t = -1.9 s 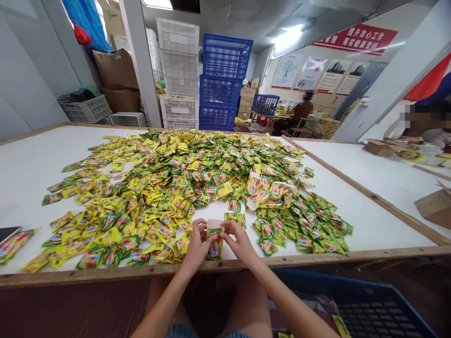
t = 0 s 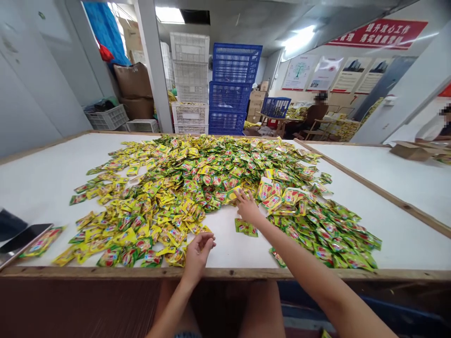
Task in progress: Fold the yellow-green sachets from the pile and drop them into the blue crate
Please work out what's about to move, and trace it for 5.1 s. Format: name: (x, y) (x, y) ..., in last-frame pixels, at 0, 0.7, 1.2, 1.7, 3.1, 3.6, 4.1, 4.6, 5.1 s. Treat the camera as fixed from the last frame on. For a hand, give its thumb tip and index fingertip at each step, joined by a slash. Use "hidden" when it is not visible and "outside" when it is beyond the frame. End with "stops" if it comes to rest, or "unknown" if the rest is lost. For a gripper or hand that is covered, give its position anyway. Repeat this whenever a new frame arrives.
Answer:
small yellow-green carton: (233, 194) (172, 232) (197, 244) (187, 246) (228, 246) (225, 252) (221, 251) stops
bunch of yellow-green sachets: hidden hidden (237, 222) (233, 232) (246, 228) (230, 227) (219, 227) (215, 235) (216, 236)
left hand: (212, 240)/(213, 237) (176, 222)/(172, 214) (203, 233)/(202, 225) (195, 238)/(192, 228) (238, 244)/(238, 232) (242, 249)/(237, 252) (236, 246)/(232, 244) (231, 246)/(229, 240) (230, 246)/(228, 238)
right hand: (237, 209)/(232, 207) (185, 218)/(186, 208) (233, 232)/(233, 230) (233, 234)/(233, 230) (244, 227)/(242, 222) (234, 227)/(230, 224) (224, 227)/(219, 228) (217, 235)/(216, 235) (221, 236)/(220, 235)

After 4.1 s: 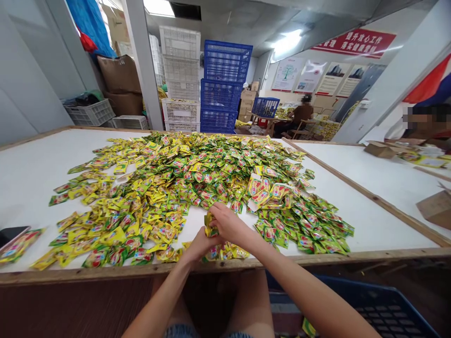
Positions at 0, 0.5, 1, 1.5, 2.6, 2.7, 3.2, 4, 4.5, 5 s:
small yellow-green carton: (212, 244) (210, 245) (209, 244) (214, 236) (213, 244) (214, 245) (213, 246) (278, 265) hidden hidden
small yellow-green carton: hidden hidden hidden hidden hidden hidden hidden (258, 198) (259, 198) (202, 234)
bunch of yellow-green sachets: (211, 222) (207, 229) (208, 231) hidden hidden hidden hidden hidden hidden hidden
left hand: (227, 239)/(224, 237) (222, 239)/(220, 233) (221, 239)/(220, 232) (212, 240)/(205, 221) (211, 236)/(214, 233) (210, 236)/(214, 235) (212, 235)/(214, 233) (209, 229)/(208, 218) (202, 237)/(206, 234) (206, 239)/(200, 221)
right hand: (216, 221)/(210, 223) (209, 229)/(207, 229) (212, 230)/(212, 230) (220, 233)/(223, 224) (219, 235)/(215, 232) (218, 235)/(215, 235) (218, 236)/(215, 233) (280, 258)/(272, 252) (271, 213)/(263, 201) (213, 243)/(208, 235)

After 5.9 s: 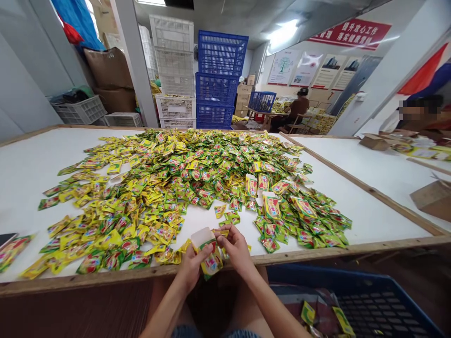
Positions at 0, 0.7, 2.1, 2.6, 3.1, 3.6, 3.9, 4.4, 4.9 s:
small yellow-green carton: (208, 253) (205, 248) (211, 243) (208, 242) (211, 244) (208, 245) (206, 243) (206, 243) (211, 240)
bunch of yellow-green sachets: (221, 233) (227, 223) (213, 225) (211, 222) (211, 233) (209, 229) hidden hidden hidden
left hand: (213, 245)/(215, 233) (215, 233)/(217, 227) (224, 238)/(220, 238) (220, 232)/(221, 232) (224, 240)/(221, 237) (217, 233)/(217, 231) (213, 233)/(214, 227) (216, 239)/(214, 230) (218, 243)/(213, 228)
right hand: (219, 236)/(220, 232) (226, 221)/(233, 227) (219, 226)/(211, 227) (209, 222)/(212, 219) (212, 231)/(214, 233) (215, 227)/(215, 228) (211, 226)/(209, 232) (205, 231)/(205, 237) (218, 234)/(222, 224)

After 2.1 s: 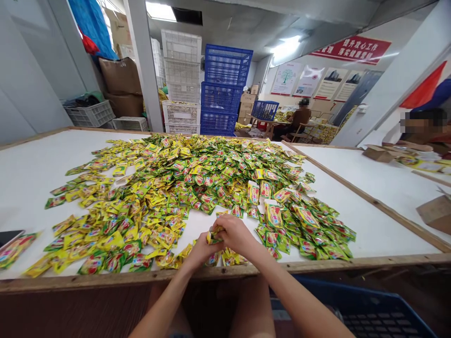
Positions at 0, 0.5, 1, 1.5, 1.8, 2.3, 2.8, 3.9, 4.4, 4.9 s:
small yellow-green carton: (214, 248) (211, 248) (214, 249) (211, 250) (209, 248) (209, 248) (214, 245) (216, 250) (237, 252) hidden
left hand: (226, 245)/(222, 244) (222, 238)/(223, 238) (226, 246)/(223, 244) (219, 239)/(219, 237) (215, 238)/(216, 233) (218, 245)/(216, 236) (220, 250)/(215, 234) (214, 238)/(214, 237) (206, 242)/(206, 231) (209, 246)/(211, 241)
right hand: (222, 232)/(213, 232) (211, 227)/(214, 225) (215, 237)/(216, 239) (217, 233)/(217, 234) (214, 232)/(212, 238) (207, 237)/(207, 242) (220, 240)/(224, 231) (218, 236)/(216, 238) (243, 245)/(236, 244) (272, 219)/(285, 213)

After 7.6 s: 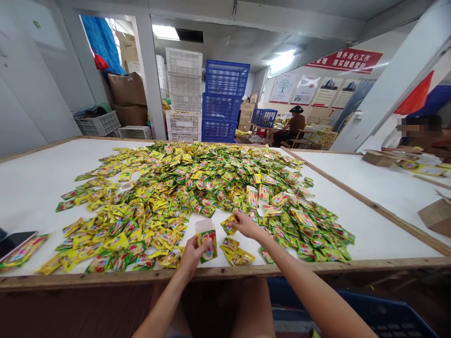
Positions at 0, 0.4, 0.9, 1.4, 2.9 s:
small yellow-green carton: (206, 241) (210, 238) (211, 245) (212, 249) (209, 247)
bunch of yellow-green sachets: (230, 224) (224, 222) (219, 218) (214, 226) hidden
left hand: (212, 238)/(213, 233) (214, 235)/(216, 232) (218, 241)/(218, 238) (221, 243)/(218, 240) (209, 241)/(208, 237)
right hand: (230, 224)/(234, 223) (220, 226)/(222, 223) (218, 217)/(219, 219) (215, 222)/(215, 223) (214, 240)/(212, 238)

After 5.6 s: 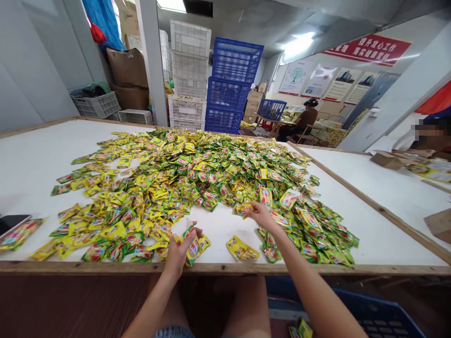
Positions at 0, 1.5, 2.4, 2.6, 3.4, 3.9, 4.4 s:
small yellow-green carton: (187, 239) (210, 246) (212, 242) (211, 244) (212, 242) (210, 245) (215, 243)
bunch of yellow-green sachets: (244, 208) (212, 225) (220, 217) (215, 222) (226, 218) (209, 228) hidden
left hand: (195, 231)/(194, 220) (227, 243)/(223, 241) (226, 242)/(223, 237) (227, 243)/(222, 242) (225, 247)/(223, 238) (224, 246)/(219, 234) (224, 241)/(222, 230)
right hand: (244, 211)/(247, 212) (216, 228)/(211, 225) (220, 221)/(224, 218) (217, 224)/(216, 220) (225, 223)/(227, 222) (214, 228)/(210, 227) (219, 232)/(219, 236)

